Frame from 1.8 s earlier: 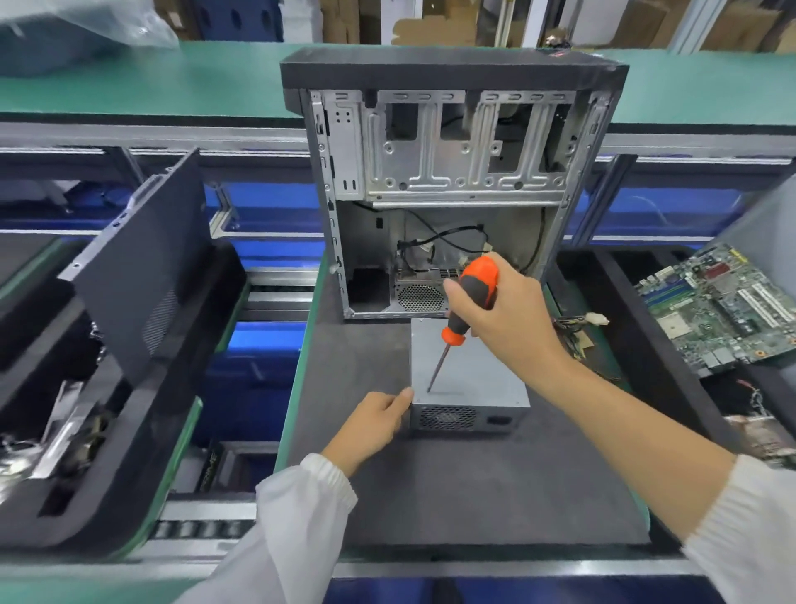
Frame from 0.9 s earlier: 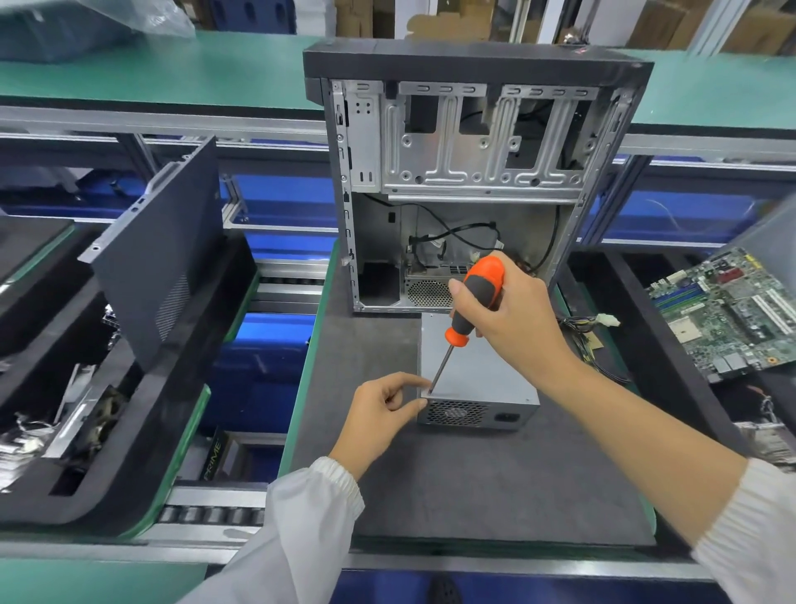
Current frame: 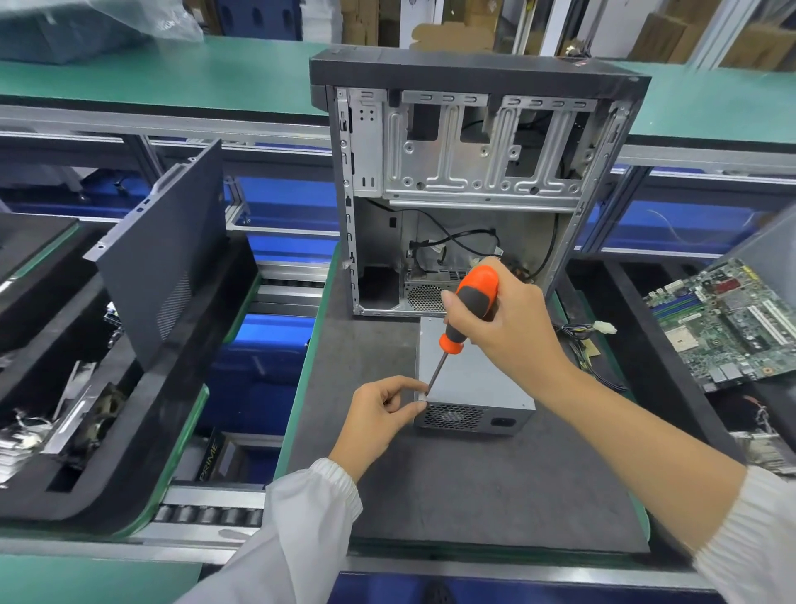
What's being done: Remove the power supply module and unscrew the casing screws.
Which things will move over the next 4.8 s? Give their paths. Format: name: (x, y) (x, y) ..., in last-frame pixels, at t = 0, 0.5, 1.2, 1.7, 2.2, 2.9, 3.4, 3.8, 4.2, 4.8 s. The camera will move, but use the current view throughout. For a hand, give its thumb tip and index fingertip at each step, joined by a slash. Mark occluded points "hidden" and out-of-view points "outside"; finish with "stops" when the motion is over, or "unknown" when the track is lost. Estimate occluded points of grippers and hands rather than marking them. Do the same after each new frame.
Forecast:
orange and black screwdriver: (456, 334) (450, 332) (428, 335) (441, 332) (439, 334) (442, 330) (436, 330) (442, 325) stops
left hand: (423, 396)/(427, 385) (422, 396)/(427, 388) (439, 374)/(448, 369) (444, 360)/(456, 353) (453, 351)/(459, 351) (448, 344)/(454, 354) (445, 346)/(449, 353) (448, 341)/(454, 351) stops
right hand: (443, 295)/(471, 301) (431, 294)/(460, 301) (432, 330)/(408, 312) (442, 308)/(432, 307) (439, 307)/(426, 305) (417, 287)/(461, 281) (447, 311)/(417, 288) (441, 318)/(421, 277) (432, 313)/(425, 273) (457, 303)/(416, 295)

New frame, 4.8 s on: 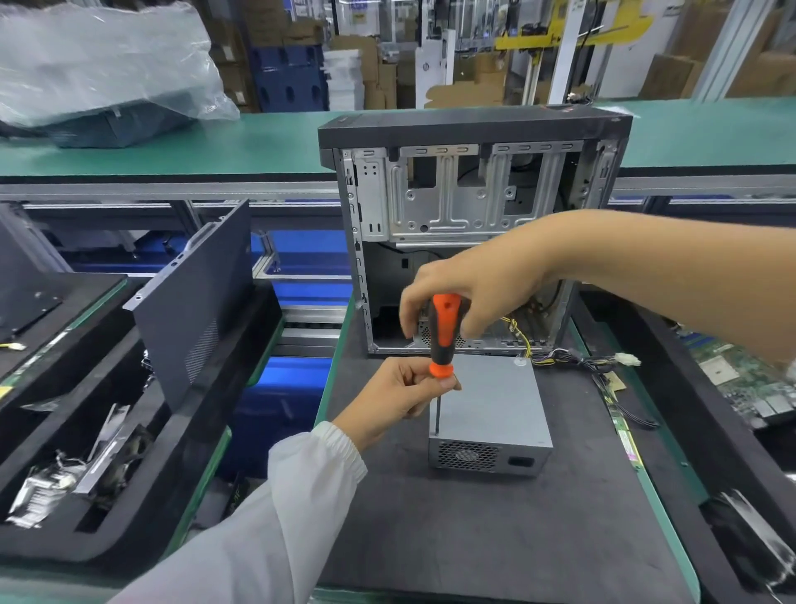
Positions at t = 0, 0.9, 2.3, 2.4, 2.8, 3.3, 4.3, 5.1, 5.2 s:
orange and black screwdriver: (442, 360) (455, 354) (591, 362) (588, 364) (585, 365) (582, 368) (573, 381) (585, 381) (587, 380)
left hand: (456, 376)/(460, 388) (436, 426)/(441, 413) (549, 429)/(551, 424) (547, 426)/(548, 422) (546, 424)/(548, 422) (545, 425)/(548, 424) (548, 433)/(548, 425) (511, 410)/(542, 408) (506, 411)/(542, 411)
right hand: (454, 335)/(415, 329) (468, 332)/(441, 334) (587, 327)/(586, 331) (583, 329)/(583, 332) (577, 332)/(577, 332) (571, 334)/(575, 334) (608, 351)/(581, 379) (602, 370)/(572, 353) (604, 373)/(578, 357)

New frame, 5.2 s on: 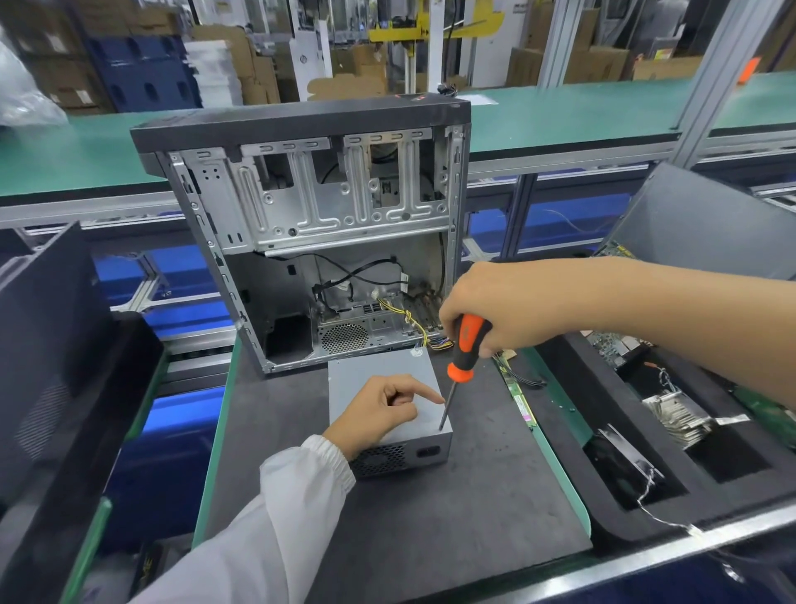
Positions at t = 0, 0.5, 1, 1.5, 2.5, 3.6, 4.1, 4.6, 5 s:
orange and black screwdriver: (463, 364) (453, 360) (449, 366) (453, 366) (457, 369) (465, 361) (469, 358) (461, 364) (438, 372)
left hand: (405, 406)/(438, 398) (449, 405)/(455, 401) (453, 404)/(465, 401) (458, 412)/(450, 410) (457, 393)/(460, 386) (441, 397)/(445, 388) (443, 428)/(440, 425) (439, 427)/(437, 427) (443, 421)/(441, 420)
right hand: (475, 354)/(453, 342) (428, 350)/(450, 328) (458, 353)/(435, 348) (440, 344)/(444, 342) (416, 339)/(484, 326) (472, 350)/(457, 346) (492, 332)/(472, 333) (435, 341)/(473, 328) (415, 368)/(429, 332)

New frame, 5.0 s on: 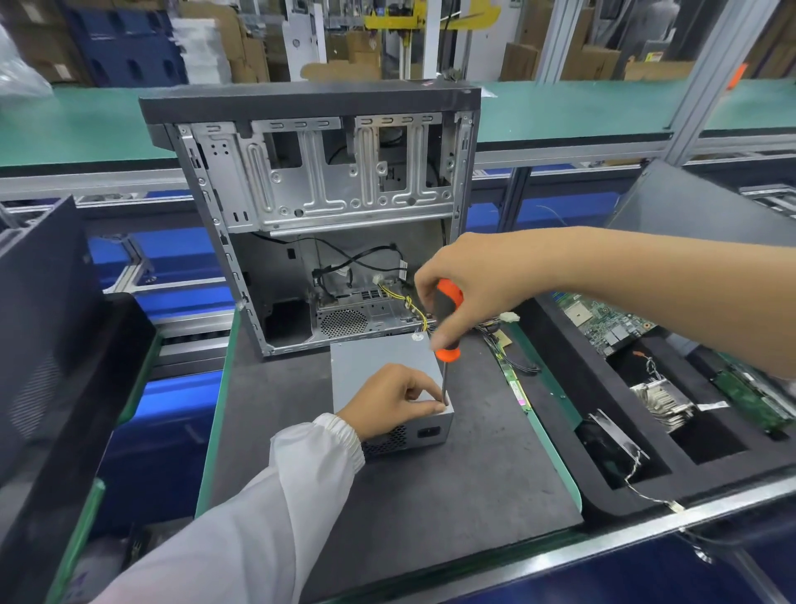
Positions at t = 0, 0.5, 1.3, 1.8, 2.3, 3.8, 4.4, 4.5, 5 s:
orange and black screwdriver: (448, 350) (451, 340) (453, 343) (452, 341) (448, 342) (441, 294) (421, 346) (420, 346) (442, 344)
gray metal power supply cover: (378, 360) (378, 360) (378, 360) (378, 360) (378, 360) (378, 360) (374, 360) (374, 360) (403, 369)
left hand: (445, 401)/(444, 401) (449, 387)/(458, 381) (456, 378)/(452, 378) (458, 376)/(447, 378) (458, 374)/(448, 376) (349, 340)/(351, 365) (331, 367)/(316, 402) (332, 369)/(327, 410) (360, 382)/(354, 419)
right hand: (426, 345)/(439, 312) (466, 309)/(436, 311) (420, 308)/(476, 301) (416, 308)/(463, 300) (434, 315)/(450, 303) (460, 275)/(473, 286) (423, 364)/(446, 365) (423, 363)/(441, 359) (453, 367)/(462, 375)

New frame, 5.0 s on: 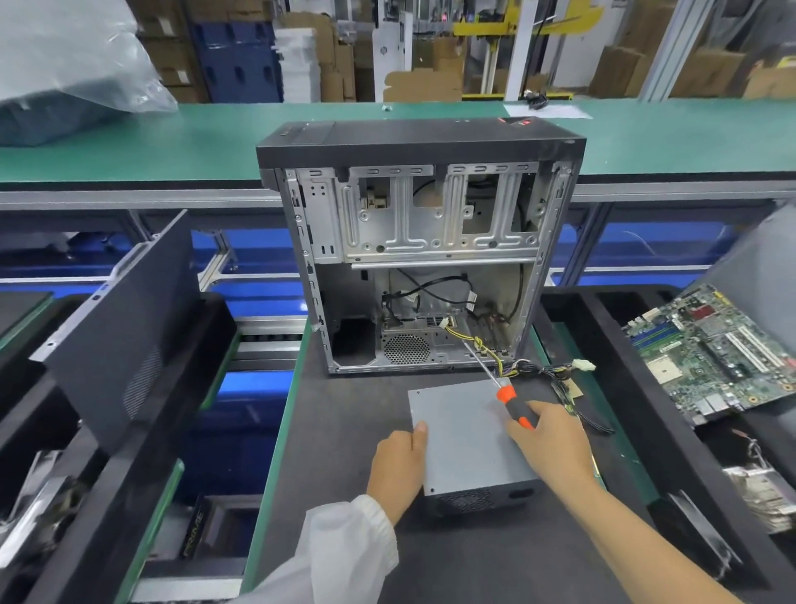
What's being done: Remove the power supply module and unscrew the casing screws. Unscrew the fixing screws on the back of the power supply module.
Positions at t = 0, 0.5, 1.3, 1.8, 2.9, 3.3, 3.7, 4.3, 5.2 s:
orange and black screwdriver: (509, 397) (518, 393) (468, 327) (392, 351) (367, 411) (392, 418) (440, 421) (458, 429) (551, 463)
power supply unit with fan grille: (476, 496) (476, 496) (476, 496) (476, 496) (476, 496) (476, 496) (476, 496) (476, 496) (461, 481)
gray metal power supply cover: (473, 436) (481, 429) (432, 401) (320, 399) (325, 479) (329, 431) (336, 440) stops
left hand: (420, 422)/(411, 461) (424, 403)/(417, 438) (407, 474)/(384, 397) (294, 417)/(287, 381) (297, 443)/(273, 453) (295, 401)/(274, 417) (334, 417)/(358, 407) (328, 532)/(363, 491) (422, 502)/(421, 481)
right hand: (518, 422)/(529, 436) (530, 420)/(546, 429) (484, 356)/(492, 366) (400, 385)/(383, 358) (373, 440)/(372, 435) (396, 445)/(389, 440) (440, 450)/(438, 448) (456, 455)/(458, 456) (525, 492)/(535, 479)

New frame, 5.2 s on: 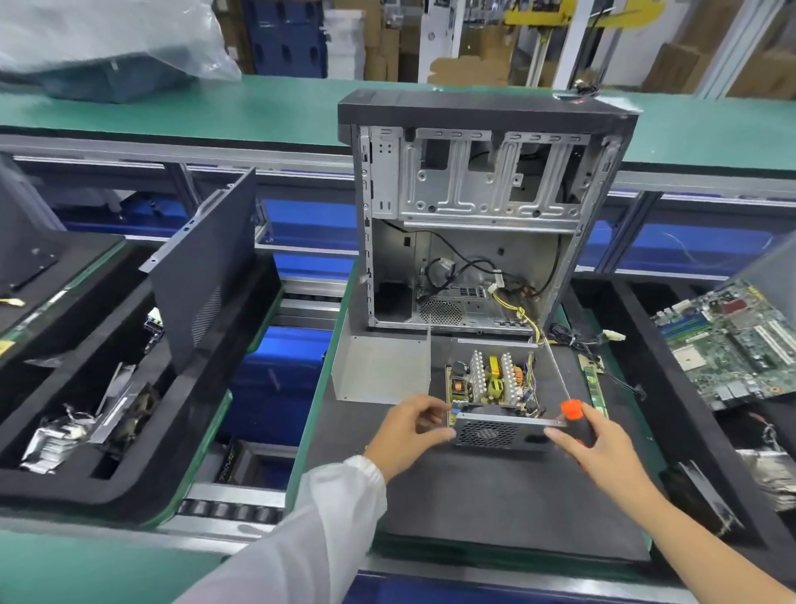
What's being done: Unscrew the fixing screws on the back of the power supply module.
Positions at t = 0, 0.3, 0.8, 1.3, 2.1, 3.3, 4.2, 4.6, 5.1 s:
orange and black screwdriver: (572, 412) (583, 388) (587, 339) (577, 330) (532, 292) (532, 288) (510, 283) stops
power supply unit with fan grille: (495, 401) (515, 389) (547, 386) (536, 369) (546, 366) (522, 363) (522, 356) (527, 350) (532, 352)
left hand: (450, 434)/(451, 417) (457, 398)/(456, 412) (463, 350)/(460, 370) (465, 339)/(466, 354) (467, 339)/(468, 343) (474, 342)/(484, 352) (472, 339)/(490, 340) (471, 337)/(489, 338) (474, 341)/(479, 350)
right hand: (545, 436)/(556, 425) (549, 405)/(567, 405) (561, 355)/(579, 359) (551, 343)/(567, 350) (533, 297)/(543, 285) (523, 273)/(538, 273) (501, 259)/(534, 267) (510, 276)/(509, 258) (529, 251)/(518, 240)

